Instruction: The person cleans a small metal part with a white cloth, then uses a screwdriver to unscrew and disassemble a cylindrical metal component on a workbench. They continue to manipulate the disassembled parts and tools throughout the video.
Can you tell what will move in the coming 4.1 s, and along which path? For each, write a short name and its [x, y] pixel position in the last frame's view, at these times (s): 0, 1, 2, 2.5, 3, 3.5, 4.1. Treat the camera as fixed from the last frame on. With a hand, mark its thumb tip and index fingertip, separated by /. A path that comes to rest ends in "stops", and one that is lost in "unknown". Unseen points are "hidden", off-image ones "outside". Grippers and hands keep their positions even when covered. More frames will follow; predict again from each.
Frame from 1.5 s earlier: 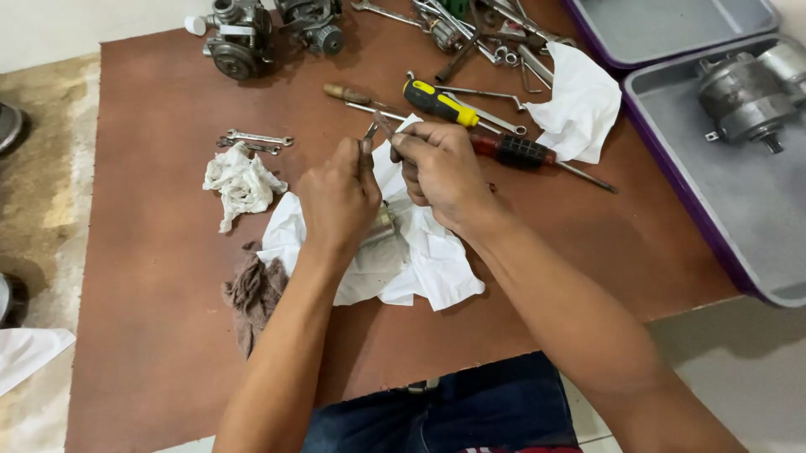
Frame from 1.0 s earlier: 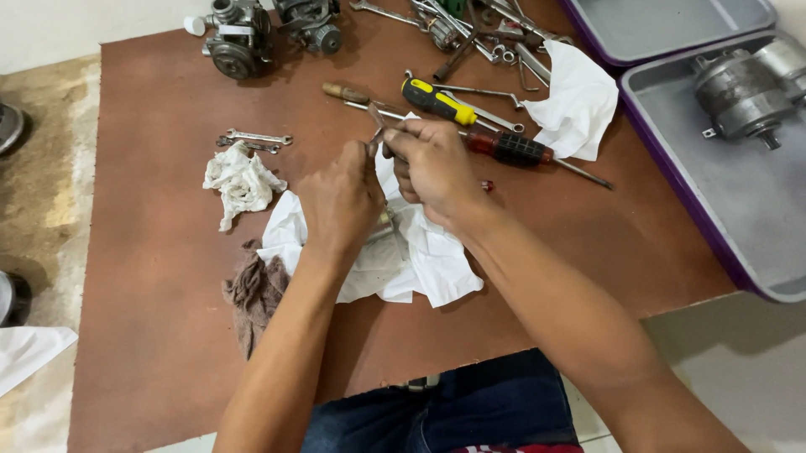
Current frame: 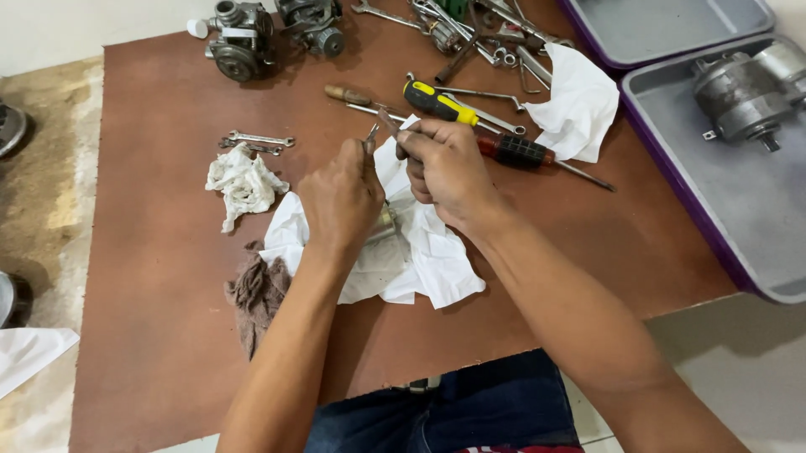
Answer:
small silver open-end wrench: [370, 136] [379, 143] stops
left hand: [364, 144]/[359, 167] [376, 151]/[366, 171] stops

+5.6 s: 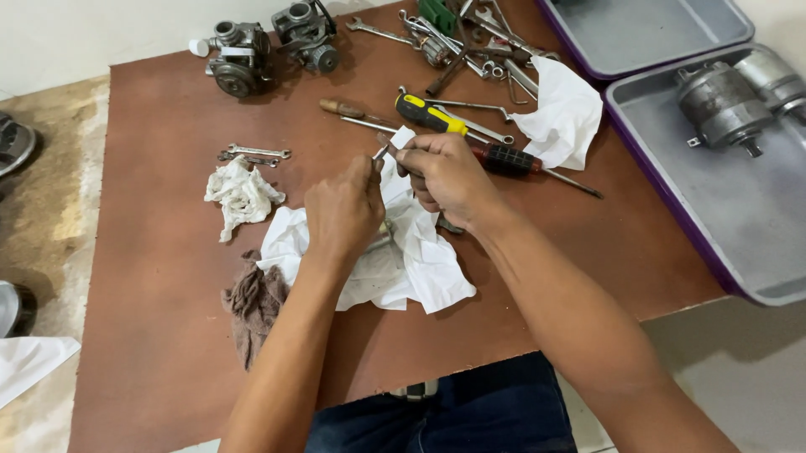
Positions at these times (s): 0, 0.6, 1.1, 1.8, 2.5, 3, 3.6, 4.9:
small silver open-end wrench: [380, 154] [385, 159] [396, 177] [391, 165] [404, 179] [411, 182] stops
dark folded sandpaper strip: [392, 148] [395, 152] [406, 163] [422, 152] [410, 165] [413, 167] stops
left hand: [378, 166]/[369, 181] [380, 169]/[370, 180] [386, 188]/[383, 193] [386, 176]/[379, 193] [397, 189]/[385, 203] [398, 199]/[393, 209] [403, 200]/[397, 212] [402, 202]/[398, 205]
right hand: [399, 157]/[400, 169] [404, 152]/[401, 155] [402, 144]/[401, 151] [416, 128]/[421, 135] [403, 149]/[406, 152] [405, 147]/[410, 150] [409, 145]/[414, 147] [412, 147]/[417, 152]

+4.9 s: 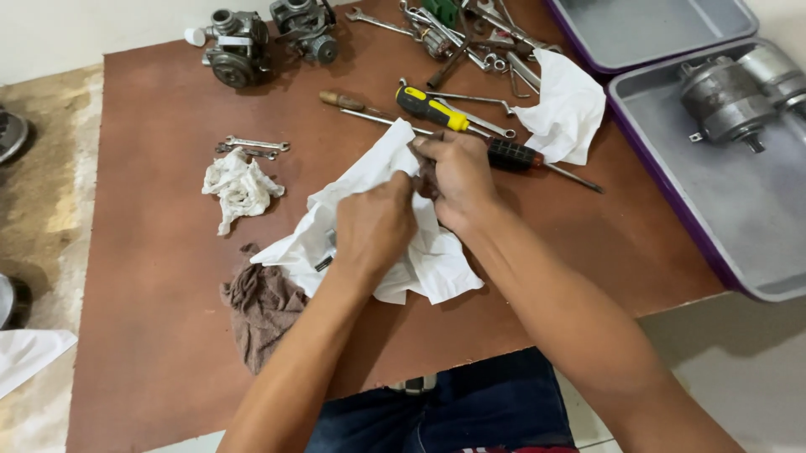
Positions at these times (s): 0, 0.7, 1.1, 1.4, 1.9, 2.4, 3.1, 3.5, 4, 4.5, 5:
small silver open-end wrench: [414, 177] [414, 174] [420, 180] [413, 174] [413, 167] [416, 167] [411, 133] [390, 100] [385, 108] [392, 114] [394, 110]
dark folded sandpaper strip: [421, 161] [422, 160] [424, 160] [423, 160] [422, 157] [421, 153] [417, 119] [401, 96] [389, 90] stops
left hand: [403, 194]/[399, 198] [404, 193]/[399, 197] [411, 192]/[404, 199] [402, 189]/[398, 191] [405, 183]/[396, 192] [404, 185]/[398, 193] [401, 147]/[392, 160] [381, 117]/[374, 125] [381, 126]/[370, 128] [381, 135]/[376, 135] [382, 133]/[376, 133]
right hand: [414, 139]/[419, 144] [413, 136]/[422, 141] [413, 132]/[420, 136] [413, 131]/[419, 134] [415, 133]/[419, 138] [410, 131]/[417, 132] [404, 83]/[410, 88] [393, 63]/[398, 71] [381, 57]/[385, 64] [384, 65]/[388, 73] [387, 61]/[393, 67]

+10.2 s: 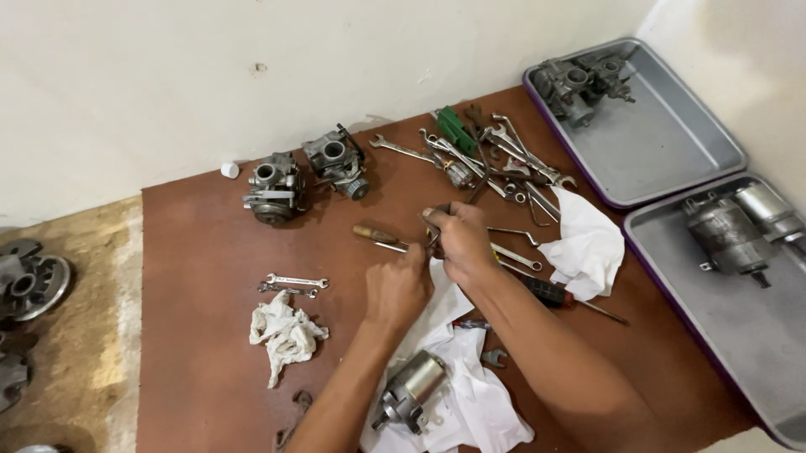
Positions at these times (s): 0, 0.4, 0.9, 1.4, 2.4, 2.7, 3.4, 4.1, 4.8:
small silver open-end wrench: [428, 244] [424, 238] [385, 223] [398, 229] [504, 300] [498, 314] [503, 352] [473, 369] [473, 373]
dark folded sandpaper strip: [433, 234] [437, 238] [449, 225] [438, 250] [452, 300] stops
left hand: [424, 266]/[418, 265] [416, 261]/[411, 257] [384, 231]/[392, 244] [391, 232]/[406, 257] [435, 344]/[420, 311] [427, 389]/[430, 345] [439, 397]/[410, 361] [445, 404]/[413, 365] [446, 404]/[413, 368]
right hand: [424, 209]/[430, 215] [427, 215]/[435, 222] [448, 195]/[448, 197] [436, 264]/[441, 258] [497, 296]/[491, 299] [494, 325]/[480, 318] [490, 365]/[489, 353] [468, 376]/[459, 367] [470, 381]/[464, 370]

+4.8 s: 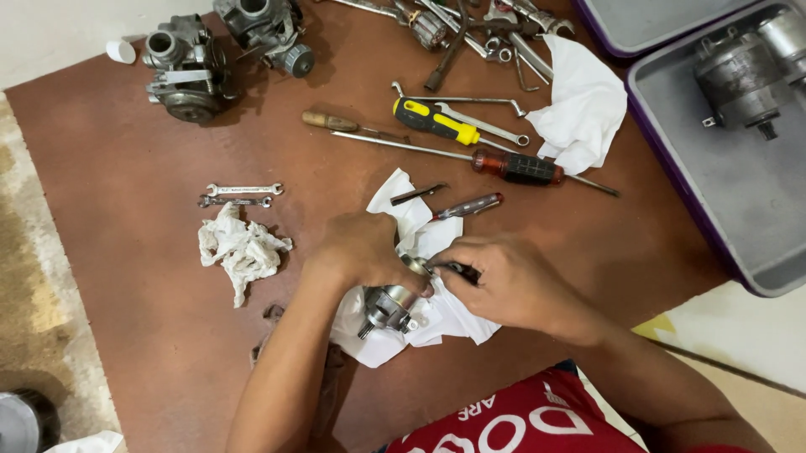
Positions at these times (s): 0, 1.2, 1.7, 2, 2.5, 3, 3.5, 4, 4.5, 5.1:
small silver open-end wrench: [451, 267] [453, 288] [440, 262] [451, 260] [458, 282] [459, 274] [456, 274] [455, 275] [468, 235] [459, 234]
silver cylindrical starter motor: [395, 296] [398, 298] [399, 298] [398, 298] [401, 299] [402, 292] [400, 290] [403, 279] [422, 223] [421, 217]
large stained white cloth: [426, 297] [426, 297] [426, 297] [426, 297] [426, 297] [426, 297] [426, 297] [443, 289] [457, 178] [455, 167]
left hand: [423, 299]/[384, 264] [425, 301]/[393, 266] [429, 300]/[394, 266] [427, 300]/[396, 265] [432, 299]/[394, 265] [425, 306]/[383, 260] [420, 302]/[389, 265] [417, 301]/[388, 249] [440, 254]/[389, 200] [438, 232]/[387, 183]
right hand: [448, 276]/[440, 265] [449, 283]/[444, 282] [437, 268]/[436, 263] [443, 270]/[437, 265] [455, 281]/[445, 278] [455, 273]/[444, 266] [462, 274]/[455, 270] [452, 282]/[449, 280] [456, 247]/[456, 244] [462, 233]/[455, 228]

